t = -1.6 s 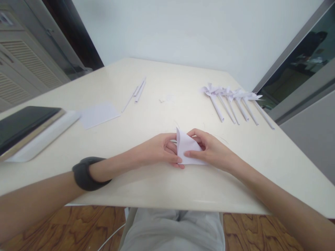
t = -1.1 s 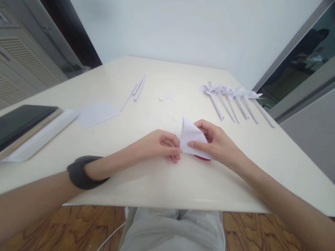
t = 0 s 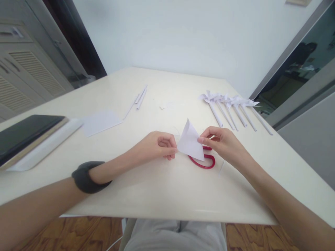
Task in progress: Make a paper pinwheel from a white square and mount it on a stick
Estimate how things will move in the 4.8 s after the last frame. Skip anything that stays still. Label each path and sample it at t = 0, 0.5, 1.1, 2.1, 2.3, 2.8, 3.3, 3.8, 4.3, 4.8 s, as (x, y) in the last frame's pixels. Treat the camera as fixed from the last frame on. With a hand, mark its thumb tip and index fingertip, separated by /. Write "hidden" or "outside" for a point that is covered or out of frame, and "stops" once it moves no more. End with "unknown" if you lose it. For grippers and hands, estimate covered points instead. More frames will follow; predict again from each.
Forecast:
folded white paper square: (191, 143) (188, 140) (188, 138) (185, 135) (186, 135) (183, 132) (182, 128) (181, 125) (185, 134) (190, 148)
left hand: (179, 150)/(175, 153) (176, 150)/(172, 152) (177, 149)/(173, 150) (175, 144)/(169, 146) (175, 143)/(169, 146) (173, 142)/(167, 144) (172, 139)/(166, 142) (170, 135)/(166, 139) (173, 143)/(168, 145) (177, 156)/(171, 157)

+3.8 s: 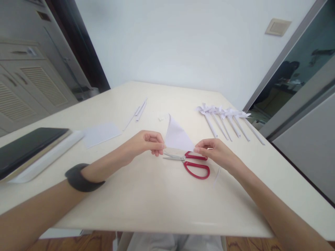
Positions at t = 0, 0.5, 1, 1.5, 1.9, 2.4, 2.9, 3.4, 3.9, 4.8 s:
folded white paper square: (177, 137) (181, 146) (186, 159) (186, 161) (186, 156) (185, 157) (184, 159) (183, 157) (184, 159) (183, 164)
left hand: (167, 147)/(163, 150) (169, 154)/(164, 156) (173, 167)/(167, 168) (173, 168)/(169, 170) (174, 159)/(169, 162) (173, 154)/(172, 156) (172, 153)/(169, 156) (171, 154)/(168, 157) (172, 154)/(168, 157) (170, 158)/(167, 159)
right hand: (195, 149)/(197, 154) (196, 149)/(196, 154) (191, 154)/(196, 160) (190, 156)/(200, 161) (191, 152)/(199, 157) unknown

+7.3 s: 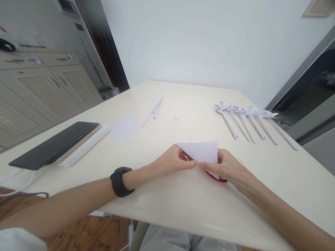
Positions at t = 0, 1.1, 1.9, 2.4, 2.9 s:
folded white paper square: (204, 153) (197, 141) (204, 145) (201, 150) (201, 152)
left hand: (200, 163)/(202, 156) (197, 152)/(195, 150) (200, 154)/(196, 160) (198, 162)/(194, 176) (195, 166)/(193, 179)
right hand: (201, 165)/(202, 164) (209, 157)/(208, 159) (201, 158)/(203, 169) (200, 163)/(204, 181) (200, 166)/(209, 188)

